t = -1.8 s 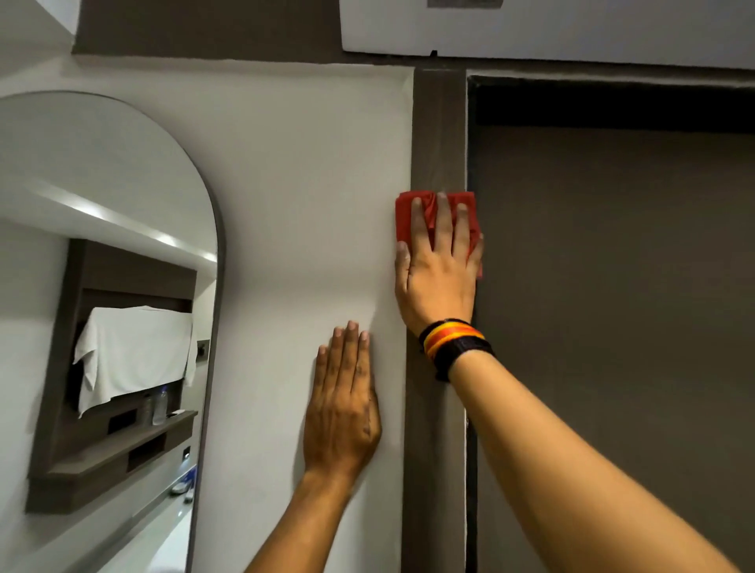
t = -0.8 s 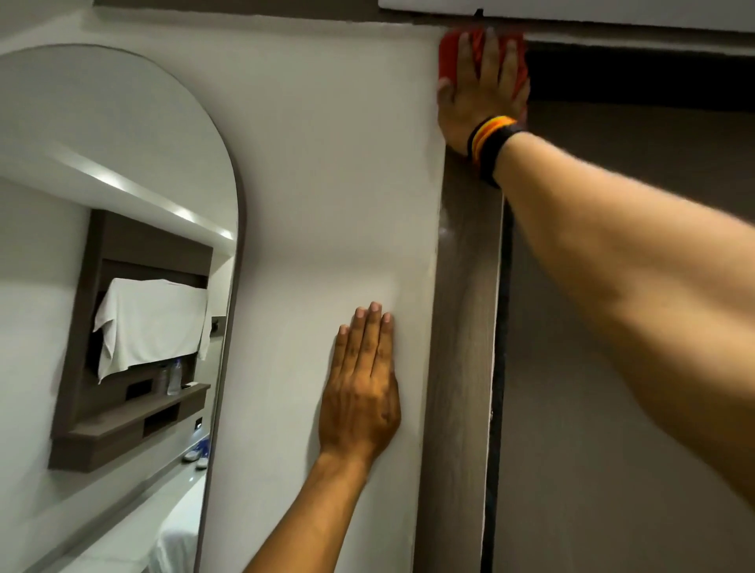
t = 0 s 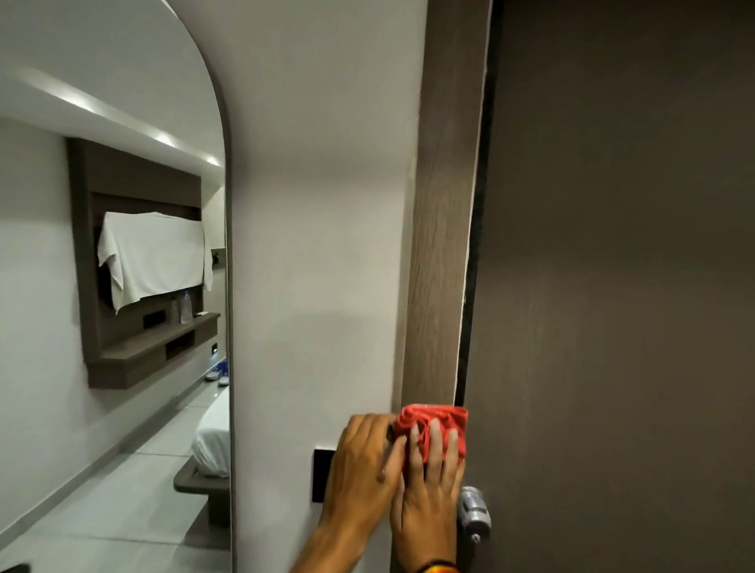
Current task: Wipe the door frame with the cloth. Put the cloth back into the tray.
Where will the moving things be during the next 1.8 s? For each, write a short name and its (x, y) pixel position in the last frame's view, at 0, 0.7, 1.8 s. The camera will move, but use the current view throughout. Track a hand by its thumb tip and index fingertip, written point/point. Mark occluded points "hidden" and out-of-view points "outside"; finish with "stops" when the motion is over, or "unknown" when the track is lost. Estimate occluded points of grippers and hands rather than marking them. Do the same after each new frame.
red folded cloth: (432, 435) outside hidden
left hand: (402, 437)/(404, 425) outside unknown
right hand: (396, 468)/(418, 423) outside unknown

